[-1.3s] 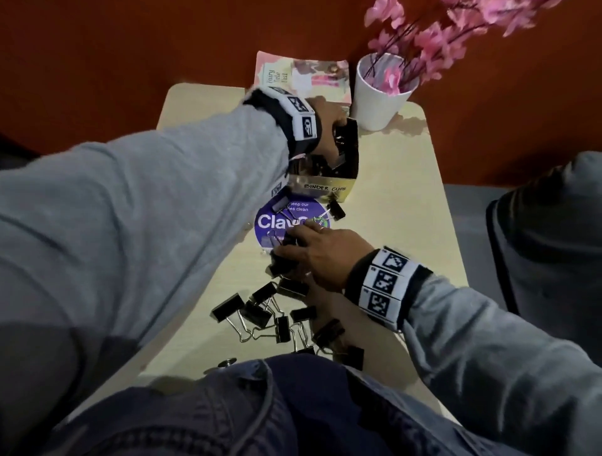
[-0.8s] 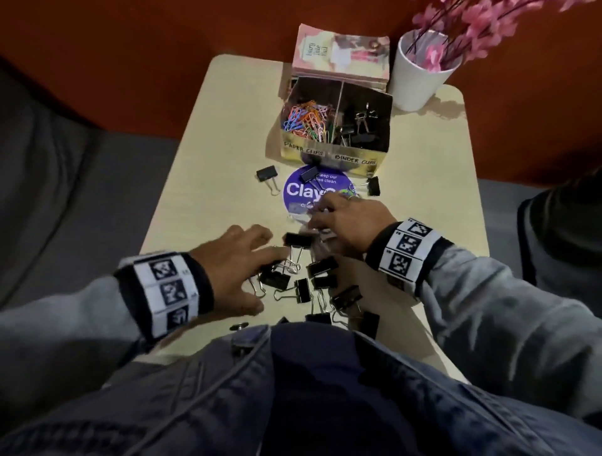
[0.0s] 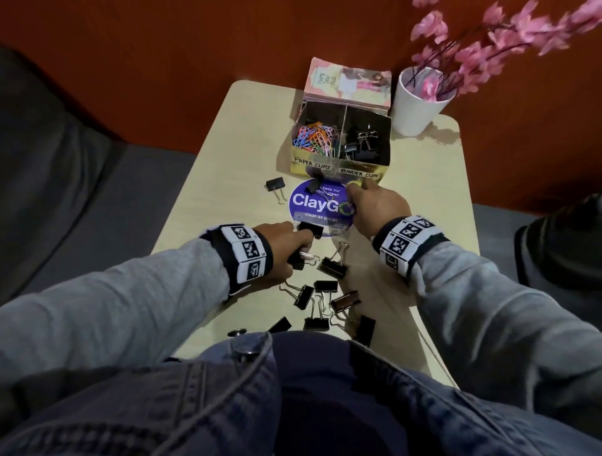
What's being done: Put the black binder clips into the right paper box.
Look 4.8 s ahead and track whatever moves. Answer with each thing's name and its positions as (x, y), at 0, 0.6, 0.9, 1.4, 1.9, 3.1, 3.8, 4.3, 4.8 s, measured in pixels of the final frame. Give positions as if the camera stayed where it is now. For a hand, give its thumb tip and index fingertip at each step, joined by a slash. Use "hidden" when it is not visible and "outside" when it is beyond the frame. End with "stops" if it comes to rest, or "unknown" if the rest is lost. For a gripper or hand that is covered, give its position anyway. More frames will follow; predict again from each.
black binder clip: hidden (285, 247) (297, 213) hidden hidden hidden hidden hidden hidden
black binder clip: (295, 261) (294, 257) (307, 225) hidden hidden hidden hidden hidden hidden
black binder clip: (310, 229) (310, 229) (310, 229) (310, 229) (310, 229) (310, 229) (310, 229) (309, 224) (318, 220)
black binder clip: (313, 185) (313, 185) (313, 185) (313, 185) (313, 185) (315, 183) (323, 182) (318, 129) hidden
black binder clip: (348, 207) (373, 148) (377, 130) hidden hidden hidden hidden hidden hidden
left hand: (290, 267)/(302, 252) (293, 254)/(297, 241) (307, 229)/(310, 214) (372, 141)/(382, 133) (288, 189)/(298, 167) (295, 211)/(311, 201) (304, 207)/(318, 197) (313, 142)/(327, 128) (354, 124)/(365, 103)
right hand: (357, 213)/(351, 196) (375, 152)/(368, 149) (376, 131)/(369, 126) (370, 204)/(374, 196) (371, 222)/(369, 208) (352, 228)/(350, 213) (372, 149)/(365, 140) (315, 248)/(290, 228) (326, 236)/(313, 222)

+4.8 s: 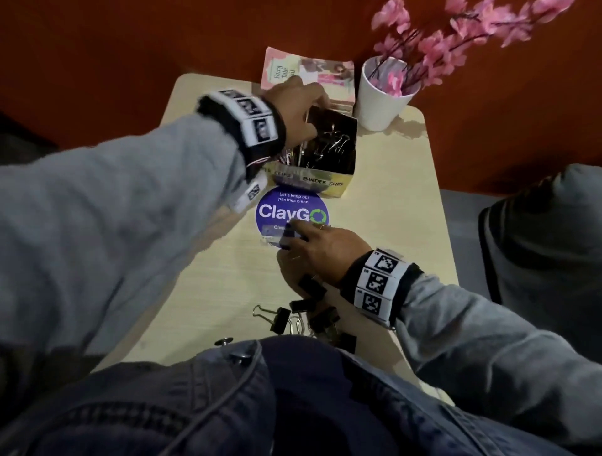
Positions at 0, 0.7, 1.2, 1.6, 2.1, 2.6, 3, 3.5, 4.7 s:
black binder clip: (280, 320) (280, 320) (288, 301) hidden hidden hidden hidden hidden hidden
black binder clip: (345, 343) (345, 343) (331, 335) (307, 265) (308, 248) (305, 260) (310, 258) (334, 224) (348, 158)
black binder clip: hidden (296, 350) (292, 339) (295, 277) hidden hidden hidden hidden hidden
left hand: (318, 129)/(327, 105) (263, 373)/(297, 301) (282, 332)/(301, 318) (280, 276)/(295, 243) (296, 249)/(299, 228) (270, 229)/(267, 219) (291, 181)/(294, 174) (300, 145)/(305, 115) (274, 214)/(274, 212)
right hand: (297, 253)/(282, 237) (333, 148)/(328, 122) (334, 348)/(304, 278) (299, 274)/(293, 228) (306, 246)/(310, 229) (302, 257)/(298, 237) (317, 271)/(314, 250) (331, 231)/(319, 213) (340, 158)/(331, 144)

